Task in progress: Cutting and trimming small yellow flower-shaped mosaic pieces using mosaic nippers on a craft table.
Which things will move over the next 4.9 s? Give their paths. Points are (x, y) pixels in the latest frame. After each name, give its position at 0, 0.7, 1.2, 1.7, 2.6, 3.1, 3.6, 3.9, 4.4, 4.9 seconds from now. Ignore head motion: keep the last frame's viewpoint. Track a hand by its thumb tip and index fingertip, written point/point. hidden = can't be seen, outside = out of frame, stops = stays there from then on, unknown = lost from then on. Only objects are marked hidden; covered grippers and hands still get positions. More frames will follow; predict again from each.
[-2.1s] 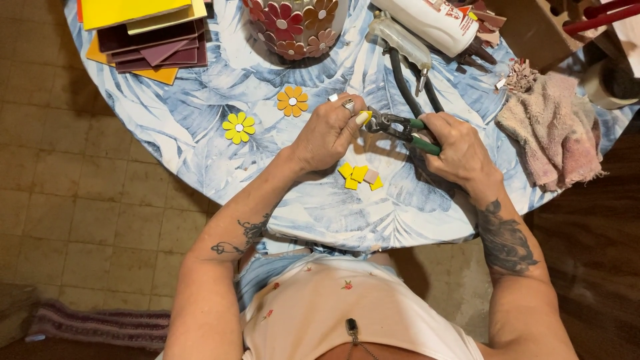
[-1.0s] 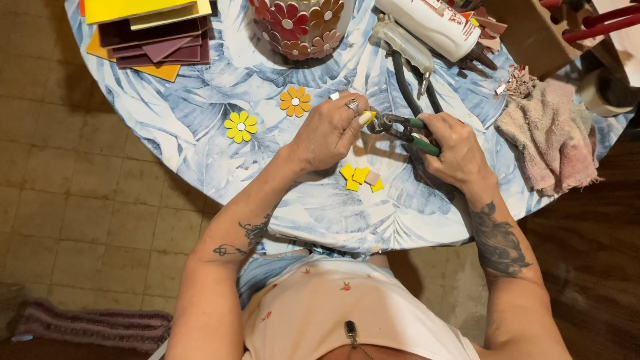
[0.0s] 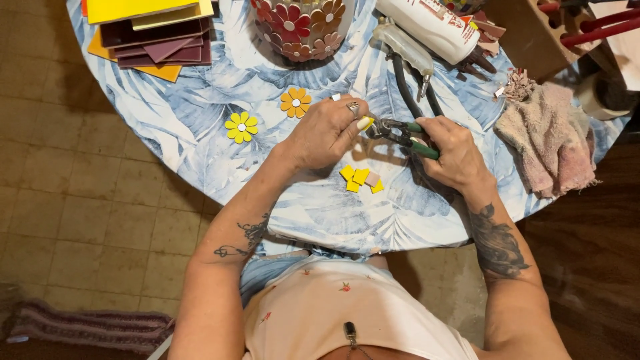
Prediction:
left hand: (363, 115)/(365, 125) (364, 119)/(368, 130) (366, 125)/(359, 136) (368, 112)/(368, 127) (366, 114)/(364, 131) (365, 111)/(365, 130) (366, 114)/(367, 129) (368, 112)/(368, 128) (370, 109)/(367, 129) (374, 107)/(369, 130)

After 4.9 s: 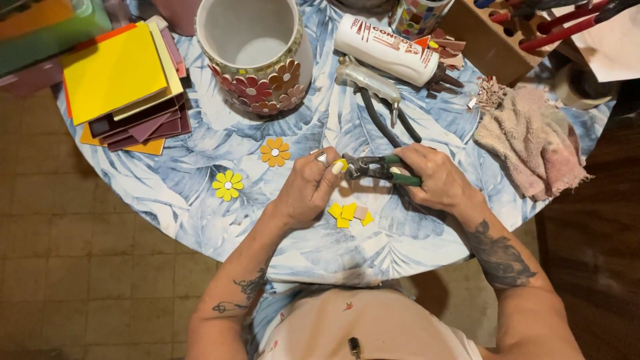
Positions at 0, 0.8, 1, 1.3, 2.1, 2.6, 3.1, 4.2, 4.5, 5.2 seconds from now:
small yellow tile piece: (342, 165) (340, 166) (340, 169) (341, 171) (340, 177) (343, 178) (343, 182) (344, 167) (341, 169) (342, 172)
left hand: (338, 161)/(340, 179) (334, 161)/(342, 182) (335, 162)/(338, 182) (337, 166)/(337, 182) (338, 170)/(336, 186) (338, 172)/(342, 188) (341, 175)/(342, 190) (336, 163)/(340, 180) stops

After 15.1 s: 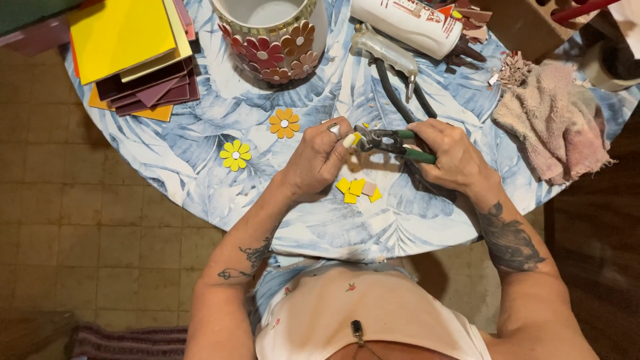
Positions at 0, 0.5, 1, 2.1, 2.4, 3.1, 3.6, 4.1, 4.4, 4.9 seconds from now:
right hand: (406, 148)/(406, 131) (407, 146)/(413, 144) (403, 147)/(402, 132) (406, 147)/(408, 139) (403, 148)/(403, 133) (403, 147)/(402, 132) (404, 144)/(403, 129) (403, 145)/(404, 139) (406, 148)/(404, 132) (407, 148)/(405, 133)

